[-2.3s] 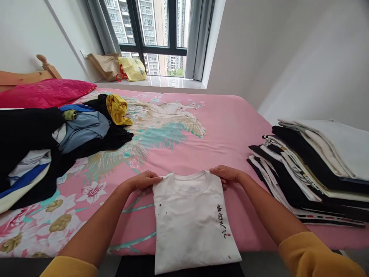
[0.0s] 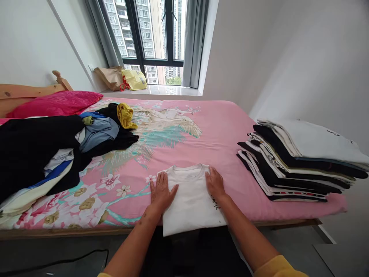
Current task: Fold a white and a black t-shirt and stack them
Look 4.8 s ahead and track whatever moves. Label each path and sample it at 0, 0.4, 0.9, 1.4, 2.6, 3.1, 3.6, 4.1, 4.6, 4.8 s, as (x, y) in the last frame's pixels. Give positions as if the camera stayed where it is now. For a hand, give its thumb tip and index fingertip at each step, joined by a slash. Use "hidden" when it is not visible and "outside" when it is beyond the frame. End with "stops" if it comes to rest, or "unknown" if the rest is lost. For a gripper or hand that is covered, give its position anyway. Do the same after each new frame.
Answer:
left hand: (175, 183)/(167, 172) (169, 179)/(167, 170) (169, 180)/(166, 170) (194, 168)/(194, 171) (178, 186)/(175, 175) (159, 179)/(159, 171) (164, 220)/(160, 202) (164, 199)/(159, 187) (180, 212)/(176, 195) (162, 228)/(159, 212)
right hand: (207, 171)/(208, 165) (208, 166)/(206, 165) (209, 167)/(206, 166) (211, 166)/(206, 166) (199, 184)/(201, 173) (207, 180)/(211, 171) (214, 206)/(219, 192) (217, 186)/(221, 178) (198, 205)/(200, 188) (218, 208)/(221, 195)

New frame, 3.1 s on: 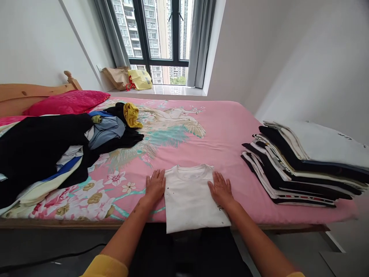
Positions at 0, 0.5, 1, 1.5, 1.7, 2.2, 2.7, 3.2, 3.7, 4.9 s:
white t-shirt with black calligraphy: (193, 199) (193, 199) (193, 199) (193, 199) (193, 199) (194, 198) (195, 203) (195, 203) (199, 179) (193, 185)
left hand: (163, 178)/(163, 170) (167, 218)/(164, 200) (168, 198)/(163, 186) (184, 210)/(180, 195) (166, 226)/(163, 210) (177, 221)/(177, 221) (183, 230)/(185, 227) (176, 223)/(177, 213) (165, 191)/(170, 177) (186, 204)/(187, 189)
right hand: (210, 181)/(214, 172) (218, 207)/(222, 193) (220, 187)/(225, 179) (201, 204)/(203, 188) (221, 209)/(224, 196) (223, 219)/(220, 222) (221, 226)/(217, 221) (225, 214)/(221, 211) unknown

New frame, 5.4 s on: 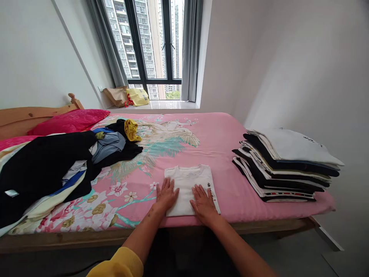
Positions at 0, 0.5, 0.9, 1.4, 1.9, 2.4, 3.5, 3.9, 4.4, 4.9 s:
white t-shirt with black calligraphy: (189, 190) (190, 190) (191, 190) (192, 200) (193, 217) (214, 200) (288, 133) (295, 131) (292, 136) (283, 135)
right hand: (194, 201)/(195, 189) (192, 208)/(193, 195) (217, 202)/(218, 196) (215, 204)/(213, 204) (213, 206)/(208, 205) (247, 191)/(237, 182) (312, 128)/(310, 130) (321, 127)/(320, 129) (324, 139)/(321, 144) (301, 126)/(302, 123)

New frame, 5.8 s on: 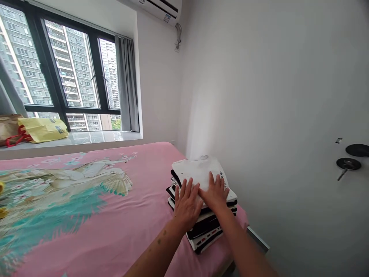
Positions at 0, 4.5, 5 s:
right hand: (197, 186)/(211, 173) outside outside

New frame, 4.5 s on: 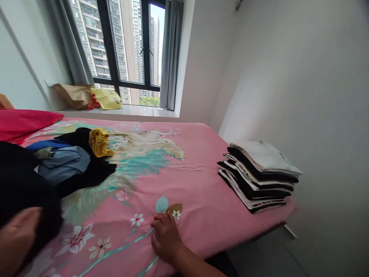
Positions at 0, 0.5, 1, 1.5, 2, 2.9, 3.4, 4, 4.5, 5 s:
black t-shirt: hidden (81, 238) (75, 247) outside hidden outside outside outside outside outside
right hand: (153, 235)/(150, 225) (154, 240)/(149, 232) (154, 242)/(150, 234) (152, 255)/(152, 239) (193, 232)/(191, 228) (316, 243)/(277, 220) (255, 240)/(251, 233) (282, 242)/(264, 233) unknown

